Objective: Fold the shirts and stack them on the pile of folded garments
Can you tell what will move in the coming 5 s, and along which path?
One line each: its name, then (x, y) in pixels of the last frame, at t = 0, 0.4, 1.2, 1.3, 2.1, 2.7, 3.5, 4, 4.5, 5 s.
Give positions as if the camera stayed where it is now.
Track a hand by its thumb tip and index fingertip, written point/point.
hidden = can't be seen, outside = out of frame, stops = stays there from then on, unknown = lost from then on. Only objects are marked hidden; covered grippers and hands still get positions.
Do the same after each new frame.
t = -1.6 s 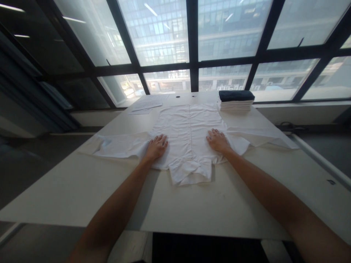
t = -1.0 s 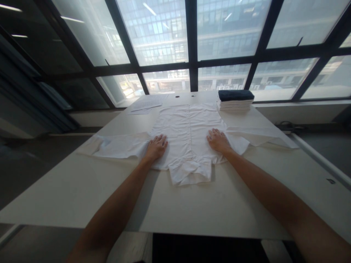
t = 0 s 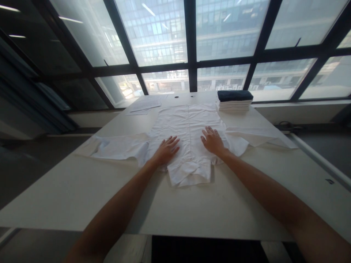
right hand: (202, 137)/(202, 130) (192, 146)/(189, 139) (196, 143)/(195, 137) (197, 142)/(197, 136) unknown

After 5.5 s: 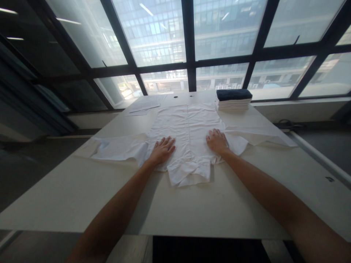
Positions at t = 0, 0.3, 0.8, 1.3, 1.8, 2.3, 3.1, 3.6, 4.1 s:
left hand: (175, 146)/(175, 139) (174, 149)/(174, 141) (181, 150)/(180, 142) (167, 136)/(165, 131) (181, 139)/(179, 132) (180, 140)/(182, 134) (163, 140)/(161, 135) (174, 141)/(171, 133) (176, 129)/(176, 125)
right hand: (208, 136)/(210, 132) (206, 138)/(209, 132) (208, 144)/(211, 137) (209, 144)/(211, 137) (210, 144)/(212, 137) (180, 135)/(181, 130) (210, 129)/(213, 124) (211, 135)/(212, 129) (202, 127)/(203, 122)

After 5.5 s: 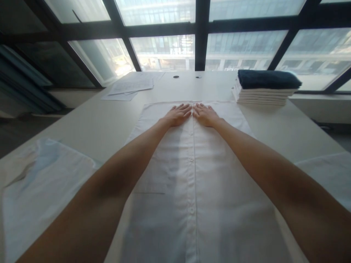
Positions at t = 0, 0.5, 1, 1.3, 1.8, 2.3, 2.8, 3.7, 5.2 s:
white long-sleeved shirt: (193, 191) (193, 191) (193, 191) (193, 191) (193, 191) (193, 191) (192, 186) (191, 178) (191, 178)
left hand: (191, 113)/(192, 106) (157, 107)/(152, 102) (166, 178)/(169, 158) (149, 192)/(151, 170) (149, 169)/(152, 153) (184, 163)/(182, 146) (226, 163)/(226, 150) (225, 163)/(227, 150) (173, 123)/(173, 115)
right hand: (192, 113)/(192, 106) (223, 106)/(227, 101) (206, 157)/(208, 143) (221, 179)/(225, 159) (214, 158)/(219, 142) (289, 147)/(286, 133) unknown

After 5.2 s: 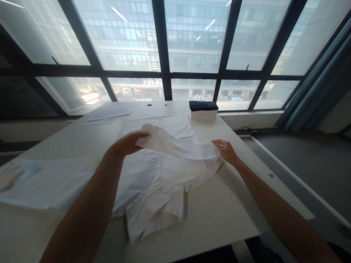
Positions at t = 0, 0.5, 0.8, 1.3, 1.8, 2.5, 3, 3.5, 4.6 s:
left hand: (147, 131)/(147, 127) (128, 129)/(126, 127) unknown
right hand: (213, 142)/(210, 143) (205, 149)/(201, 147) (201, 151)/(197, 146) (197, 138)/(193, 137) (196, 139)/(192, 138) (195, 140)/(193, 140) (195, 139)/(193, 140) (195, 139)/(193, 141) (200, 136)/(198, 136)

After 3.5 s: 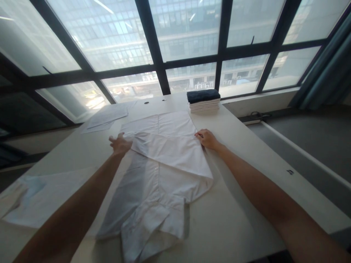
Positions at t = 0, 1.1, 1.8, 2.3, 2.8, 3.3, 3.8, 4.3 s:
left hand: (141, 136)/(139, 131) (205, 156)/(204, 145) (220, 197)/(219, 170) (197, 162)/(204, 157) (187, 157)/(191, 150) (187, 156)/(190, 150) (188, 157)/(191, 150) (175, 154)/(174, 144)
right hand: (196, 135)/(195, 137) (202, 132)/(200, 131) (189, 143)/(185, 138) (198, 135)/(196, 131) (199, 134)/(200, 136) (200, 135)/(201, 137) (197, 134)/(193, 129) (194, 143)/(194, 135)

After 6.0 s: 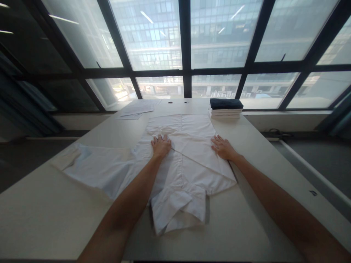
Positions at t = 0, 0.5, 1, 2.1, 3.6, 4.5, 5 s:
right hand: (213, 146)/(211, 139) (213, 146)/(212, 139) (200, 152)/(199, 144) (206, 149)/(207, 141) (200, 154)/(198, 147) (197, 158)/(195, 150) (198, 157)/(195, 150)

